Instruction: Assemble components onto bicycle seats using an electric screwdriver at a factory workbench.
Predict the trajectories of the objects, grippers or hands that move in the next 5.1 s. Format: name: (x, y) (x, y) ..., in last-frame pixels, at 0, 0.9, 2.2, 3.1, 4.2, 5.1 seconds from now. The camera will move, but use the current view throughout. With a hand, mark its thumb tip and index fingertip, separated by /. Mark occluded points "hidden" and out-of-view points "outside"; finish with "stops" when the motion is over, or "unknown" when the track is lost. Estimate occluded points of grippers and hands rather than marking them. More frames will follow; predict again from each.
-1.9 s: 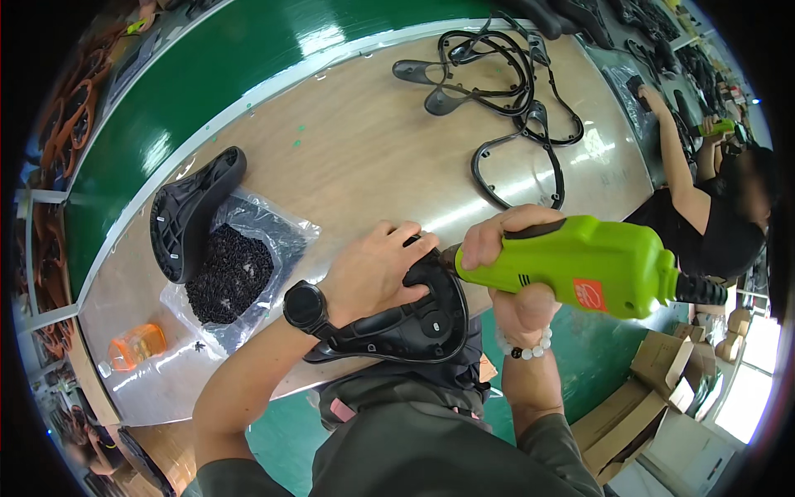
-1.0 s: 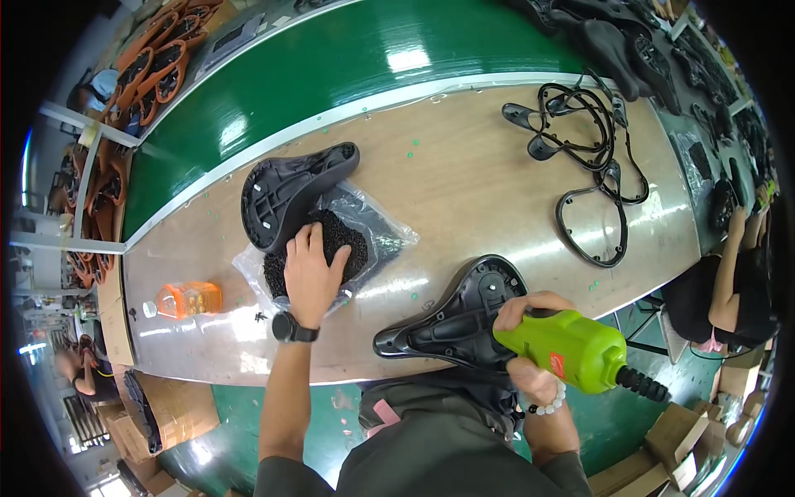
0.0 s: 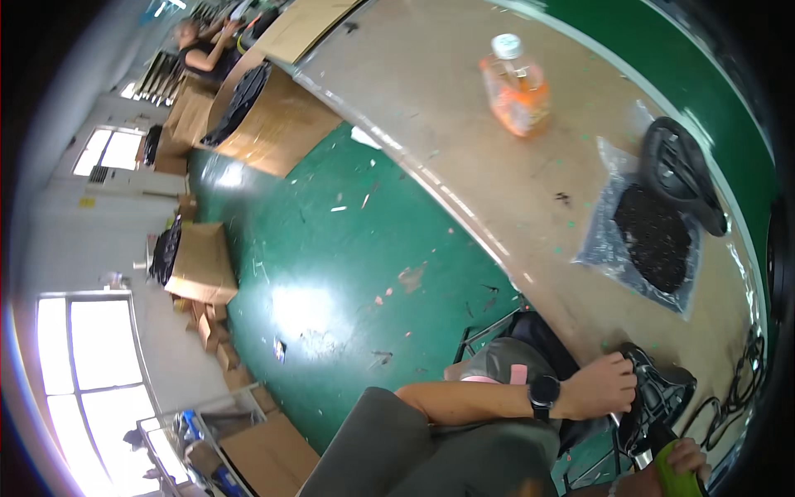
green electric screwdriver: (673, 470) outside outside hidden (713, 462) (726, 396)
left hand: (619, 400)/(619, 396) (611, 437)/(629, 426) (638, 408)/(650, 407) (634, 407)/(641, 410) (657, 387)/(668, 378) (647, 384)/(647, 376)

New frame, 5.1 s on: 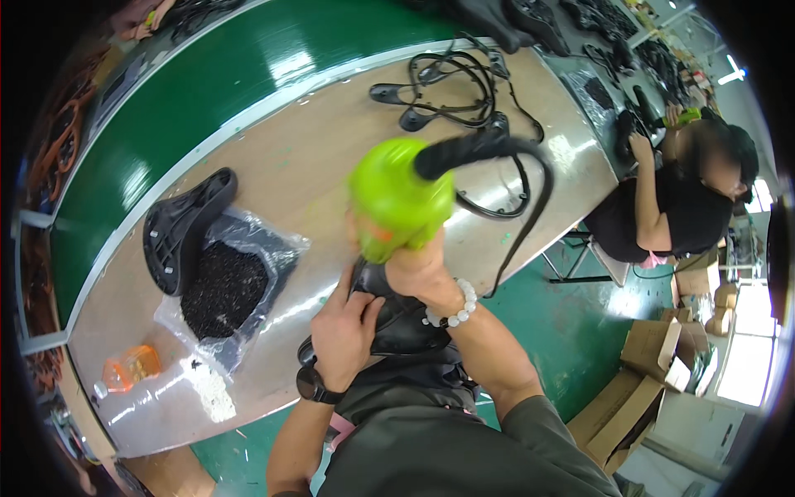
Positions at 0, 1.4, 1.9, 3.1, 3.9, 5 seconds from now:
green electric screwdriver: (397, 199) (560, 349) (548, 357) (517, 400) (484, 310) (487, 390)
black bicycle seat: (388, 317) (395, 301) (395, 301) (391, 299) (374, 298) (385, 304)
left hand: (377, 304)/(367, 303) (298, 313)/(300, 313) (403, 331)/(397, 323) (385, 355)/(374, 315) (352, 335)/(343, 330) (387, 359)/(371, 332)
right hand: (373, 240)/(357, 206) (588, 404)/(526, 310) (570, 413)/(515, 326) (555, 458)/(459, 366) (536, 381)/(435, 273) (540, 449)/(435, 350)

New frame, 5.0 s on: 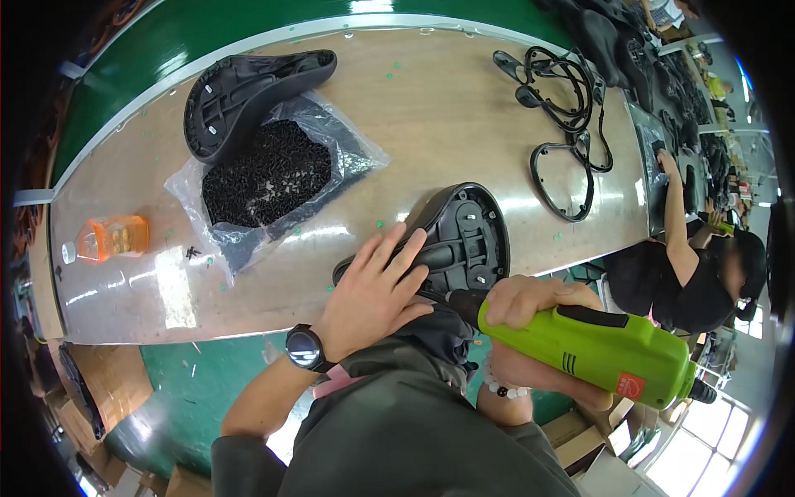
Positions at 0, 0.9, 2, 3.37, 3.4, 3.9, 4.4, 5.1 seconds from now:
green electric screwdriver: (584, 348) (592, 365) (530, 391) (514, 215) (512, 217) (688, 174) (543, 272) (573, 297)
black bicycle seat: (447, 248) (448, 248) (415, 257) (453, 255) (455, 256) (688, 105) (710, 94) hidden
left hand: (424, 308)/(421, 273) (415, 309)/(409, 279) (384, 312)/(387, 287) (249, 181)/(242, 175) (250, 180)/(245, 175) (249, 179)/(243, 176) (394, 256)/(394, 243) (444, 290)/(446, 271)
right hand: (600, 420)/(556, 294) (559, 417)/(557, 312) (546, 471)/(486, 318) (505, 242)/(516, 226) (497, 247)/(509, 227) (687, 152)/(677, 158) (521, 291)/(518, 231) (582, 346)/(517, 240)

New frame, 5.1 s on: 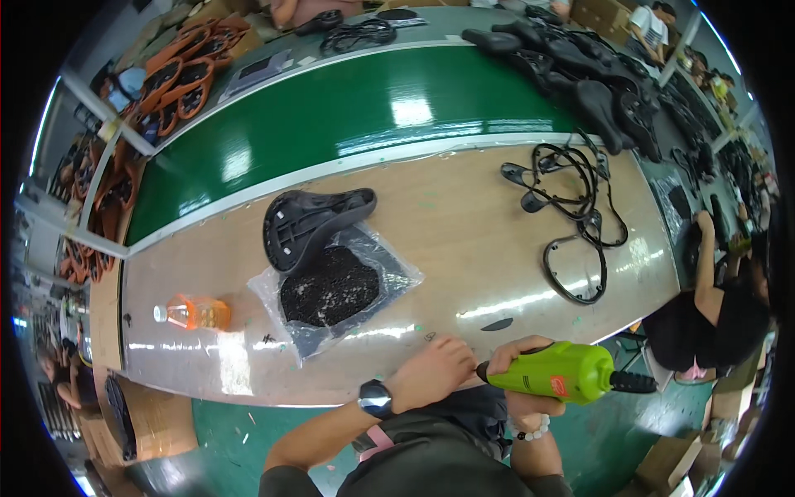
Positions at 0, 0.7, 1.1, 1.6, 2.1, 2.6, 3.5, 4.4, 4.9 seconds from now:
green electric screwdriver: (555, 372) (626, 379) (630, 371) (632, 368) (625, 374) (539, 316) (518, 308) (572, 315) (619, 305)
black bicycle seat: (311, 224) (467, 263) (472, 319) (533, 342) (533, 342) (495, 327) (480, 340) (470, 343) (462, 348)
black plastic seat trim ring: (576, 263) (576, 263) (576, 263) (576, 263) (573, 258) (468, 324) (465, 338) (464, 338) (458, 345)
left hand: (469, 376)/(471, 361) (445, 364)/(466, 356) (444, 396)/(449, 363) (501, 312)/(501, 284) (554, 285)/(548, 271) (461, 414)/(454, 395) (481, 318)/(496, 285) (482, 321)/(493, 287) (484, 327)/(495, 291)
right hand: (554, 409)/(516, 332) (652, 404)/(595, 369) (650, 392)/(604, 358) (645, 382)/(606, 356) (640, 387)/(600, 362) (518, 337)/(530, 324) (507, 340)/(519, 318) (549, 324)/(549, 319) (643, 345)/(586, 266)

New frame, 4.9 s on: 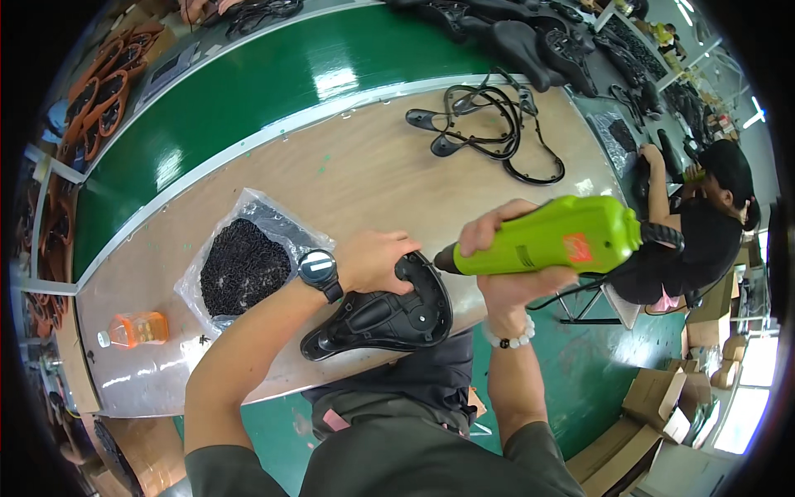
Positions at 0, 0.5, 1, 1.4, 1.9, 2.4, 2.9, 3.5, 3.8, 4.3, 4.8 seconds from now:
green electric screwdriver: (547, 240) (483, 197) (523, 210) (475, 231) (469, 230) (565, 261) (580, 380) (589, 347) (553, 300) (543, 295) (536, 296)
black bicycle seat: (385, 313) (388, 312) (389, 313) (383, 305) (383, 298) (383, 298) (383, 298) (386, 297) (381, 302) (380, 307) (354, 295)
black plastic seat trim ring: (385, 311) (389, 312) (389, 311) (383, 302) (383, 298) (383, 298) (383, 298) (386, 297) (381, 302) (380, 307) (354, 295)
left hand: (408, 286)/(415, 246) (410, 287)/(410, 254) (408, 284)/(416, 250) (398, 280)/(408, 245) (263, 252)/(251, 239) (230, 272)/(227, 268) (411, 317)/(415, 309) (435, 344)/(425, 318) (430, 356)/(428, 331) (430, 356)/(433, 336) (407, 357)/(415, 337)
right hand: (589, 285)/(501, 200) (456, 220)/(441, 187) (510, 197)/(504, 205) (450, 263)/(466, 243) (471, 267)/(488, 245) (522, 307)/(540, 240) (539, 433)/(595, 324) (533, 370)/(576, 296) (493, 303)/(517, 253) (477, 299)/(496, 259) (469, 303)/(466, 253)

